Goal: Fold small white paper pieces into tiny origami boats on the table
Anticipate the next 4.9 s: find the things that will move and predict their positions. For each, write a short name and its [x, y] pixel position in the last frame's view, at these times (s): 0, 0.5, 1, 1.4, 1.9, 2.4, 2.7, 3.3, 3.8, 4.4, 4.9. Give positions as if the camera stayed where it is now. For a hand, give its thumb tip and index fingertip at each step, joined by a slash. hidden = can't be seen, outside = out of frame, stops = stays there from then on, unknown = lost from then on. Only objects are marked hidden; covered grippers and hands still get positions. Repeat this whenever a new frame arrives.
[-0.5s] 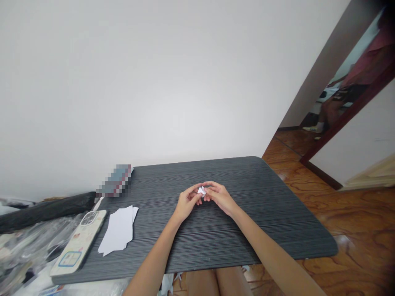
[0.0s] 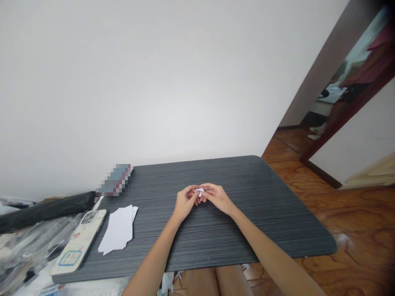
left hand: [200, 192]/[201, 189] [198, 192]/[199, 195] [202, 195]/[201, 197] [201, 194]/[198, 202] [200, 193]/[201, 195] [202, 193]/[202, 195] [204, 194]/[204, 194] [202, 194]/[204, 186] [203, 195]/[206, 191] [203, 195]/[205, 193] [200, 192]/[199, 186]
right hand: [201, 194]/[199, 189] [200, 199]/[195, 188] [202, 194]/[199, 199] [202, 194]/[199, 197] [201, 194]/[200, 197] [204, 192]/[203, 184] [204, 191]/[201, 192] [205, 192]/[202, 196] [204, 191]/[205, 187] [204, 189]/[203, 186] [201, 193]/[200, 187]

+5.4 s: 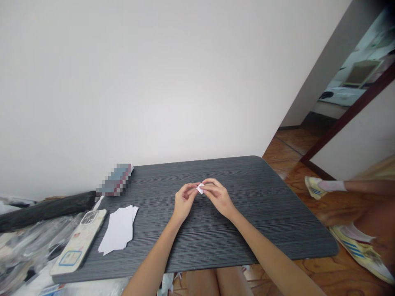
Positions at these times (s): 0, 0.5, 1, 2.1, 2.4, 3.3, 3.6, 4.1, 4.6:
small white origami paper boat: [201, 188] [200, 195] [202, 197] [200, 197] [202, 201] [199, 196] stops
left hand: [198, 191]/[198, 188] [200, 192]/[202, 193] [201, 196]/[204, 196] [205, 200]/[204, 201] [204, 196]/[203, 204] [204, 197]/[203, 202] [198, 194]/[201, 195] stops
right hand: [204, 192]/[199, 188] [204, 193]/[199, 191] [204, 194]/[202, 196] [202, 195]/[205, 206] [201, 194]/[203, 205] [201, 192]/[203, 202] [202, 194]/[200, 198] [204, 195]/[198, 193] [202, 195]/[198, 195]

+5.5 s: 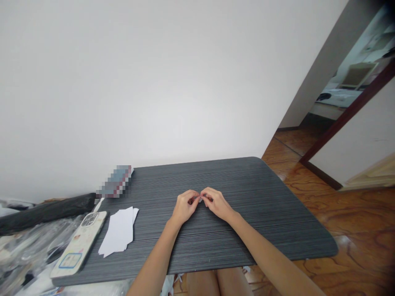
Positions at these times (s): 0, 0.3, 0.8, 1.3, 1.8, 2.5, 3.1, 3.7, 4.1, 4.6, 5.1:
left hand: [200, 197]/[202, 198] [199, 197]/[201, 199] [195, 195]/[199, 195] [196, 195]/[199, 194] [194, 193]/[198, 190] [197, 194]/[199, 186] [197, 194]/[201, 190] [199, 197]/[199, 195] [197, 198]/[200, 199] stops
right hand: [203, 197]/[201, 199] [204, 196]/[202, 199] [204, 194]/[202, 193] [205, 194]/[199, 190] [204, 193]/[201, 192] [203, 194]/[201, 192] [204, 194]/[202, 193] [202, 197]/[199, 195] [201, 198]/[198, 198] [201, 200]/[198, 201] [201, 200]/[201, 203]

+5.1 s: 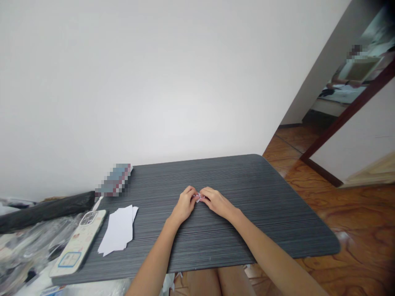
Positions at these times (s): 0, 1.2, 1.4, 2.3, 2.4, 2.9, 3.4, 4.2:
left hand: [198, 195]/[199, 199] [199, 194]/[197, 184] [200, 194]/[199, 185] [200, 196]/[202, 200] [199, 196]/[202, 198] [199, 193]/[199, 185] [200, 194]/[203, 200] [198, 193]/[200, 195]
right hand: [201, 198]/[201, 201] [202, 194]/[200, 188] [202, 193]/[201, 191] [202, 195]/[203, 196] [202, 194]/[204, 196] [203, 191]/[204, 193] [203, 193]/[203, 195] [204, 190]/[199, 192]

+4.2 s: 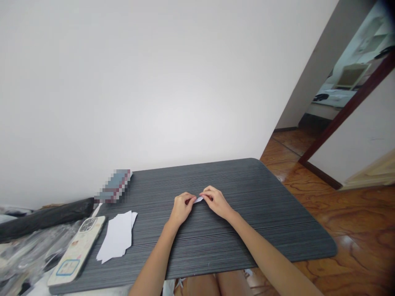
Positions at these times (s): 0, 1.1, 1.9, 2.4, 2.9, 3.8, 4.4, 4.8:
small white origami paper boat: [199, 199] [198, 200] [197, 198] [228, 177] [245, 179] [241, 180] [227, 189] [225, 193]
left hand: [196, 197]/[199, 200] [198, 201]/[201, 200] [197, 201]/[198, 195] [188, 195]/[192, 193] [190, 196]/[193, 195] [189, 196]/[192, 195] [160, 200]/[163, 197] [127, 239]/[115, 233]
right hand: [203, 195]/[198, 196] [201, 197]/[199, 199] [204, 199]/[200, 200] [234, 181]/[231, 182] [250, 183]/[248, 184] [247, 184]/[244, 184] [233, 193]/[232, 194] [232, 196]/[231, 194]

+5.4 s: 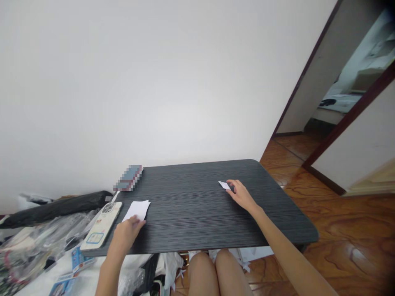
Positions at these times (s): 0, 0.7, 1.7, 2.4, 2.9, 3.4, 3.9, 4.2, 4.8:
white paper sheet: [137, 211] [136, 214] [180, 188] [200, 189] [203, 185] [203, 184] [200, 184] [200, 186] [199, 188]
left hand: [143, 221]/[140, 221] [138, 224]/[139, 227] [171, 193]/[171, 194] [193, 184]/[196, 185] [198, 186]/[201, 182] [201, 186]/[202, 184] [199, 182]/[197, 179] [199, 183]/[196, 183] [200, 185]/[201, 185]
right hand: [229, 189]/[227, 183] [227, 189]/[225, 180] [192, 189]/[186, 192] [206, 183]/[202, 183] [207, 182]/[204, 181] [207, 179]/[208, 175] [206, 181]/[206, 177] [205, 184]/[206, 181] [204, 186]/[204, 186]

